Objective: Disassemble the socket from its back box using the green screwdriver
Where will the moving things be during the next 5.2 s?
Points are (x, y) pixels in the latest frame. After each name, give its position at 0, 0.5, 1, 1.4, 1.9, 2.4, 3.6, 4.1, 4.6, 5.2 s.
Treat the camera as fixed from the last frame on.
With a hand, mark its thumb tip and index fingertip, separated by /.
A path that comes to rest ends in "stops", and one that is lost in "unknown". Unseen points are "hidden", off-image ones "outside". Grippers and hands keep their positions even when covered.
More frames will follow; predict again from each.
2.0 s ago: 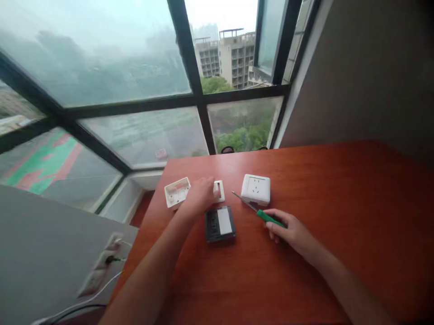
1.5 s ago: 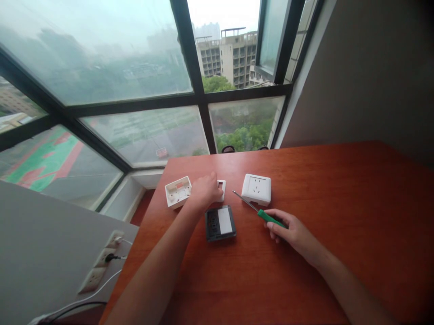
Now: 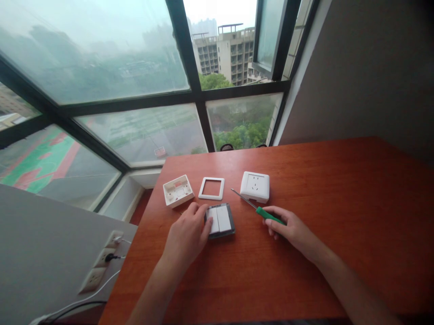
green-handled screwdriver: (258, 210) (259, 210) (259, 211) (259, 210) (259, 211) (237, 209) (248, 208) stops
white square switch frame: (212, 188) (212, 188) (212, 188) (212, 188) (212, 187) (211, 187) (212, 186) (216, 199) (218, 219) (221, 221)
left hand: (210, 218)/(210, 211) (212, 219)/(213, 209) (205, 208)/(211, 201) (211, 199)/(212, 203) (211, 194)/(213, 198) (212, 211)/(214, 203) (210, 195)/(212, 197) (216, 215)/(217, 218) (216, 236)/(220, 240) (224, 237)/(226, 207)
right hand: (265, 221)/(259, 214) (264, 220)/(259, 214) (264, 221)/(259, 214) (264, 220)/(259, 213) (265, 221)/(260, 214) (231, 217)/(235, 220) (244, 214)/(242, 215) stops

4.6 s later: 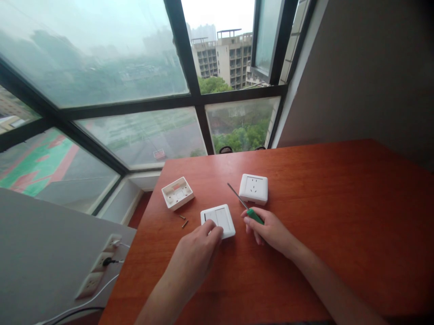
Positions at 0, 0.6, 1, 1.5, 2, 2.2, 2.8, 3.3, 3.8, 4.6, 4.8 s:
green-handled screwdriver: (248, 210) (248, 211) (248, 211) (249, 211) (248, 212) (249, 212) (249, 212) (249, 211) (271, 180) (255, 200) (260, 195)
white switch rocker: (212, 220) hidden hidden hidden hidden hidden (181, 221) (161, 223) (153, 229) stops
dark grey switch module with white rocker: (219, 221) (221, 224) (221, 224) (222, 223) (223, 223) (222, 223) (186, 219) (164, 222) (158, 226) stops
white square switch frame: (218, 222) (220, 223) (221, 223) (221, 222) (222, 222) (222, 222) (186, 219) (164, 222) (158, 226) stops
socket with white back box: (254, 190) (254, 190) (254, 190) (254, 190) (254, 190) (254, 190) (254, 190) (254, 190) (254, 189) (247, 215) (247, 214)
white square socket frame: (254, 188) (254, 188) (254, 188) (254, 188) (254, 188) (254, 188) (254, 188) (254, 188) (254, 188) (247, 214) (250, 209)
left hand: (215, 239)/(220, 243) (224, 240)/(225, 210) (225, 240)/(228, 209) (225, 238)/(228, 209) (225, 239)/(229, 207) (222, 237)/(226, 207) (189, 228)/(188, 201) (175, 227)/(162, 208) (219, 220)/(223, 203) (246, 235)/(239, 194) (243, 233)/(235, 193)
right hand: (244, 218)/(242, 219) (244, 219)/(242, 219) (244, 218)/(242, 219) (244, 219)/(243, 219) (244, 220)/(242, 220) (244, 219)/(242, 220) (244, 220)/(243, 221) (245, 221)/(243, 220) (264, 185)/(267, 177) (257, 210)/(250, 197) (260, 206)/(254, 195)

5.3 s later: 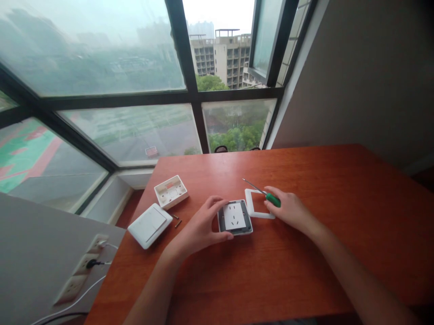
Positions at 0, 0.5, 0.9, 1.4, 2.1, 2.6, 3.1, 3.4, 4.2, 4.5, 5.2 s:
green-handled screwdriver: (267, 195) (275, 190) (284, 196) (270, 195) (269, 189) (256, 197) (251, 187) (256, 193) stops
right hand: (267, 202)/(265, 190) (287, 201)/(276, 192) (289, 192)/(290, 173) (267, 184)/(277, 184) (267, 168)/(280, 176) (244, 178)/(267, 182) (242, 182)/(251, 181) (257, 186)/(244, 182) (262, 194)/(239, 181) (254, 184)/(260, 181) (261, 184)/(250, 178)

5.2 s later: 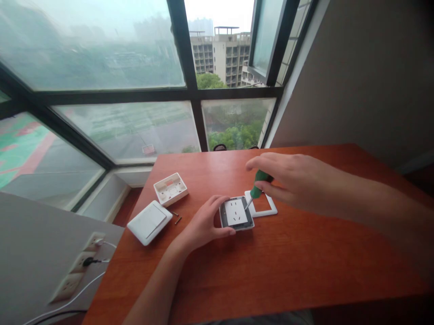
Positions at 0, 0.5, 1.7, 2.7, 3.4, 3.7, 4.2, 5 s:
right hand: (261, 182)/(250, 175) (264, 188)/(246, 174) (263, 185)/(253, 178) (255, 176)/(253, 170) (255, 189)/(247, 175) (257, 189)/(239, 178) (254, 186)/(244, 172) (257, 183)/(261, 171)

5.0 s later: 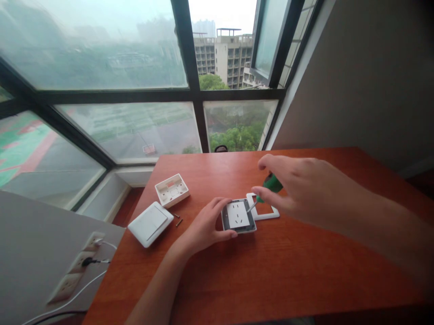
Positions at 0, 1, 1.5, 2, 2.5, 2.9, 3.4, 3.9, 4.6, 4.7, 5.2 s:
green-handled screwdriver: (264, 192) (266, 196) (278, 185) (271, 194) stops
socket with white back box: (239, 216) (238, 216) (239, 215) (249, 222) stops
left hand: (236, 236)/(236, 202) (237, 235)/(236, 203) (237, 224)/(235, 198) (247, 211)/(244, 214) (246, 211)/(244, 211) (247, 205)/(242, 209) (246, 210)/(245, 212) (242, 211)/(243, 213) (246, 210)/(242, 214) (245, 209)/(240, 215) (246, 214)/(243, 221)
right hand: (261, 186)/(264, 174) (265, 186)/(258, 175) (297, 187)/(295, 190) (284, 198)/(279, 197) (282, 198)/(278, 197) stops

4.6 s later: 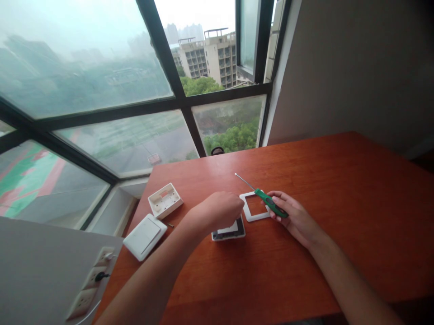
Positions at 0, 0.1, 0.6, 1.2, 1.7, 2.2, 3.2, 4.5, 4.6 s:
green-handled screwdriver: (262, 195) (262, 195) (262, 195) (262, 195) (262, 195) (260, 193) (235, 207) (213, 201) (210, 203)
left hand: (239, 213)/(235, 217) (237, 213)/(234, 219) (238, 218)/(236, 225) (187, 223)/(187, 228) (207, 230)/(209, 219) (235, 240)/(225, 204) (233, 242)/(225, 206) (234, 239)/(228, 208) unknown
right hand: (274, 198)/(269, 196) (273, 198)/(269, 196) (273, 198)/(269, 196) (273, 198)/(269, 196) (274, 199)/(270, 196) (277, 194)/(271, 192) (234, 200)/(236, 199) (199, 198)/(220, 195) (201, 198)/(217, 197)

